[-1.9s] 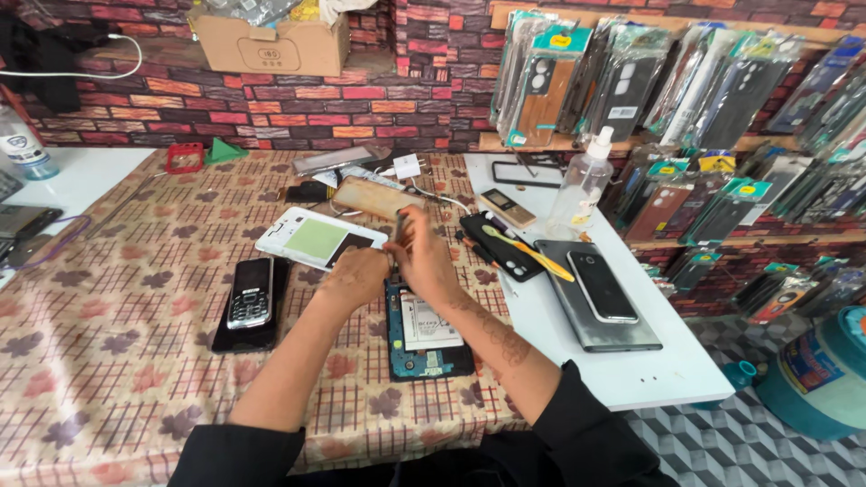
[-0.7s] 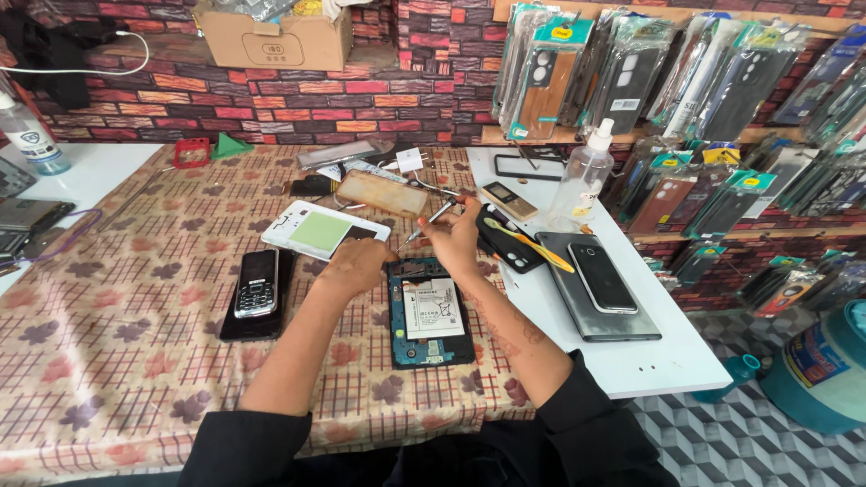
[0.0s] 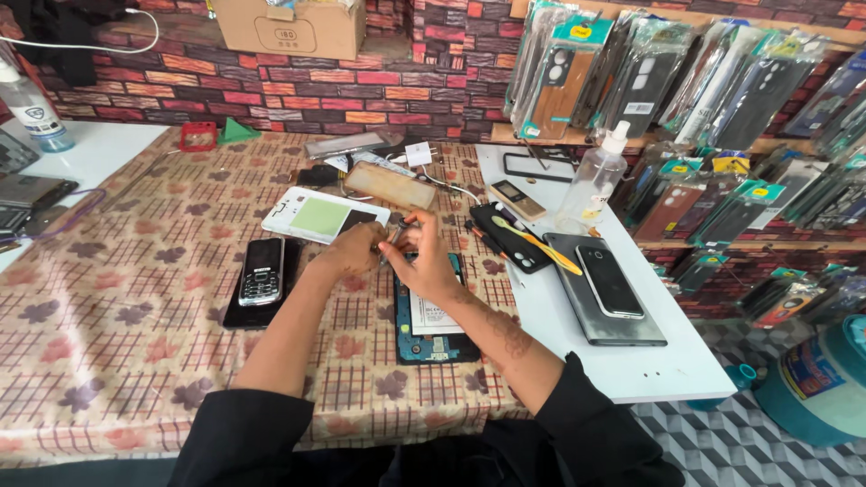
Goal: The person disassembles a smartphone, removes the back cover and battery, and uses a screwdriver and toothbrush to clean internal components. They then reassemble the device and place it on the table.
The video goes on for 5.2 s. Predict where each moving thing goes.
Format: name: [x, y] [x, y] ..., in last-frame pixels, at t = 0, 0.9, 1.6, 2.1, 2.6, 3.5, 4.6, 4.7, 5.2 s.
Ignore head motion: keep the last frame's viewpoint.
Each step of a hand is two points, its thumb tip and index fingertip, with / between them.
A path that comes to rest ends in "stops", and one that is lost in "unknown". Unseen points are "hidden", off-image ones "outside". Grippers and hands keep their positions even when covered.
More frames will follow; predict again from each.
silver precision screwdriver: [401, 234] [384, 234] [390, 230] [400, 225] [428, 206] [439, 205] [425, 210] stops
left hand: [378, 254]/[384, 240] [379, 257]/[381, 241] [372, 262]/[380, 250] [384, 260]/[389, 251] [382, 261]/[398, 257] [403, 268]/[413, 268] [399, 272]/[391, 248] stops
right hand: [384, 244]/[406, 218] [380, 254]/[392, 208] [384, 249]/[400, 203] [393, 245]/[408, 200] [419, 222]/[443, 180] [430, 221]/[449, 179] [414, 223]/[438, 184] stops

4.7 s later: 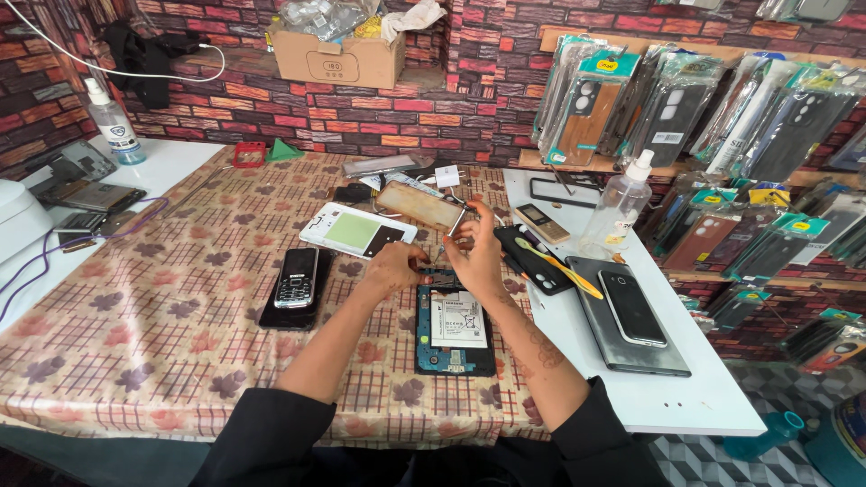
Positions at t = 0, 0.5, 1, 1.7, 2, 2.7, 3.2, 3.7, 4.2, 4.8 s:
silver precision screwdriver: [456, 226] [453, 226] [450, 229] [438, 241] [445, 239] stops
right hand: [445, 238]/[469, 201] [445, 242]/[464, 204] [443, 242]/[462, 205] [435, 249]/[443, 217] [438, 241]/[455, 207] [435, 247]/[454, 214] [435, 245]/[451, 216] [434, 247]/[454, 214] stops

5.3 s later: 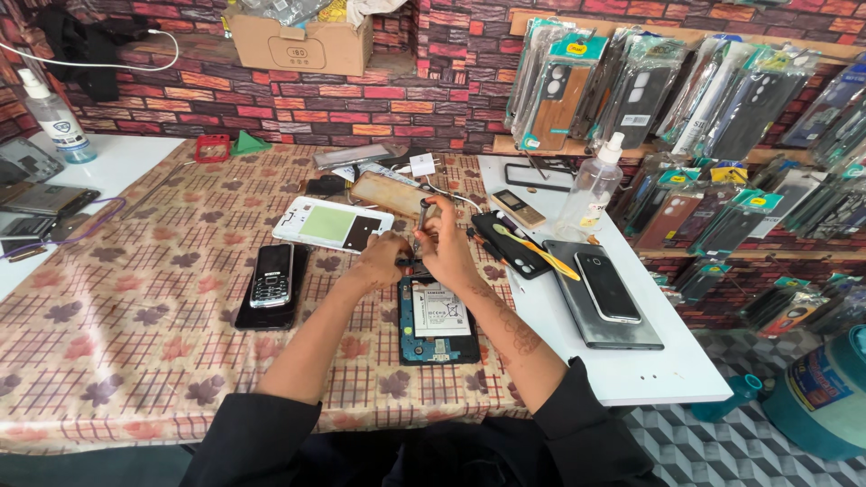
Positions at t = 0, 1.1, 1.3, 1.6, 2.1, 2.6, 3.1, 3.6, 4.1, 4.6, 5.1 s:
silver precision screwdriver: [419, 226] [420, 226] [428, 226] [441, 219] [449, 218] [451, 217] [447, 218] [457, 216] [451, 219] [442, 231] [432, 238]
left hand: [399, 275]/[409, 255] [406, 276]/[409, 257] [408, 275]/[408, 257] [410, 276]/[408, 262] [411, 276]/[409, 257] [423, 274]/[415, 251] [427, 305]/[426, 259] [425, 305]/[423, 264] [389, 266]/[411, 239] [384, 269]/[411, 238] [384, 272]/[411, 246]
right hand: [417, 233]/[429, 196] [415, 236]/[429, 197] [410, 238]/[436, 203] [425, 227]/[454, 200] [437, 223]/[469, 198] [441, 222]/[470, 196] [436, 224]/[461, 193] [448, 218]/[475, 187] [442, 224]/[466, 192] [435, 234]/[453, 199] [426, 250]/[434, 207]

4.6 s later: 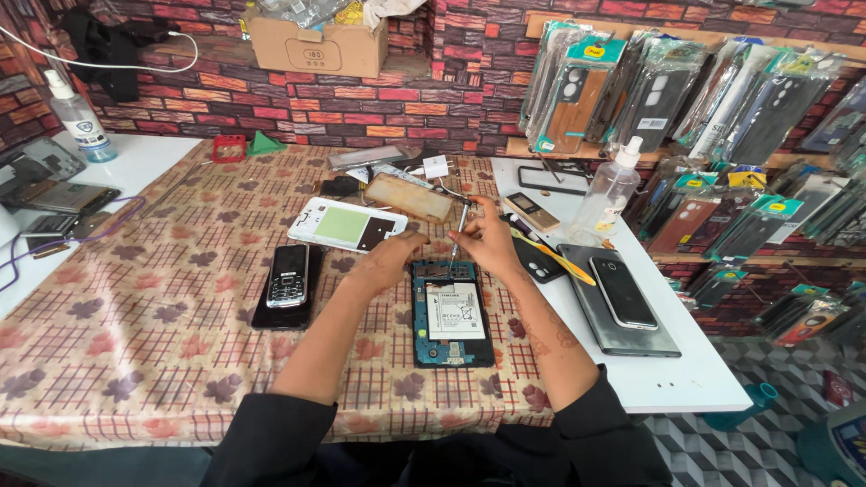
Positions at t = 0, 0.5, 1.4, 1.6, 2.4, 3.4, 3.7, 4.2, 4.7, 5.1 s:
silver precision screwdriver: [459, 231] [449, 238] [470, 312] [467, 313] [467, 323] [464, 327] [463, 321] stops
left hand: [401, 269]/[428, 238] [400, 271]/[428, 246] [383, 273]/[413, 224] [384, 270]/[413, 222] [381, 282]/[410, 237] [436, 296]/[434, 262] [436, 296]/[433, 261] [436, 295]/[434, 260] [424, 320]/[443, 255] [415, 334]/[441, 258]
right hand: [452, 234]/[471, 199] [444, 251]/[452, 208] [466, 328]/[482, 282] [463, 330]/[479, 283] [465, 334]/[474, 302] [464, 341]/[469, 305] [465, 334]/[470, 295] [458, 340]/[464, 300] [464, 334]/[473, 291] [464, 334]/[469, 289]

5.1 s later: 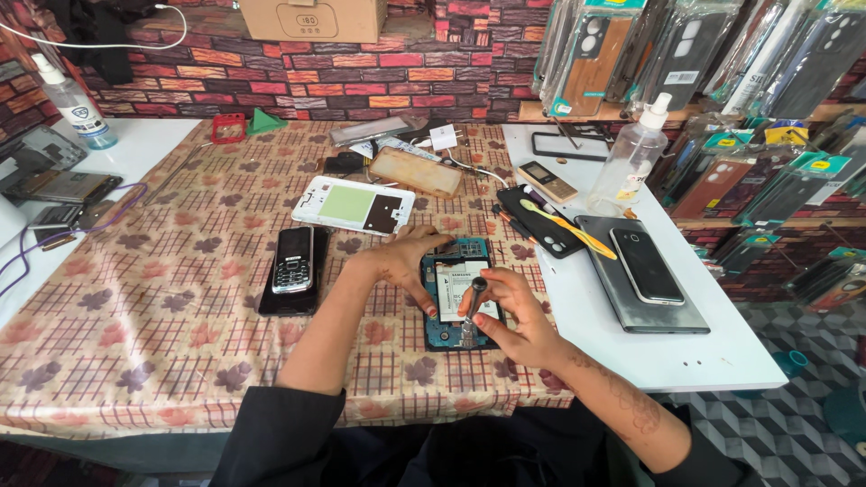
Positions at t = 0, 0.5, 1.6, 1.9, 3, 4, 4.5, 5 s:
left hand: [423, 319]/[448, 238] [423, 322]/[448, 241] [427, 314]/[448, 240] [427, 315]/[447, 241] [443, 348]/[500, 291] [454, 351]/[500, 306] [454, 352]/[496, 311] [452, 353]/[478, 317]
right hand: [473, 320]/[477, 272] [467, 332]/[476, 286] [471, 323]/[477, 285] [471, 332]/[479, 292] [468, 338]/[476, 303] [471, 337]/[473, 307] [477, 327]/[493, 293] [487, 319]/[501, 281]

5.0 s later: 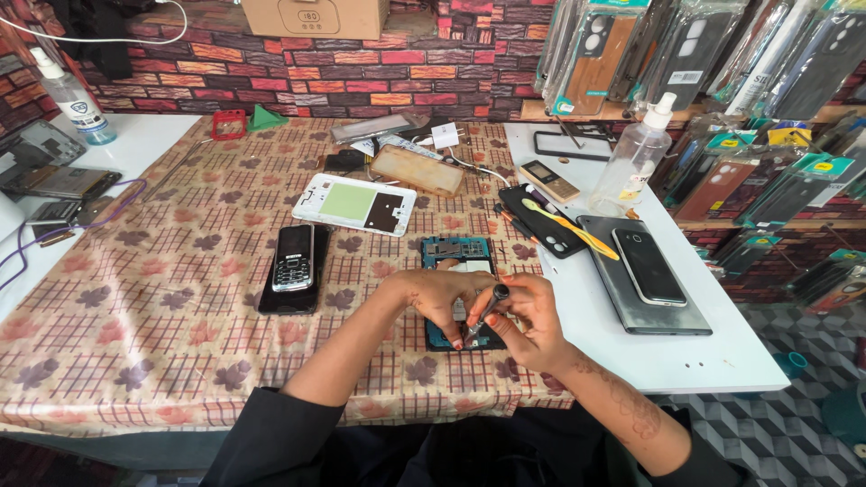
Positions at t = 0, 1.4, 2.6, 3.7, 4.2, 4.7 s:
silver precision screwdriver: [486, 311] [505, 267] [500, 270] [484, 197] [449, 207] [451, 202]
left hand: [452, 353]/[479, 317] [386, 263]/[394, 258] [402, 250]/[397, 246] [428, 272]/[425, 256] stops
right hand: [488, 320]/[503, 281] [506, 268]/[525, 237] [496, 277]/[508, 250] [461, 212]/[502, 156] [442, 216]/[452, 170] [438, 216]/[456, 165]

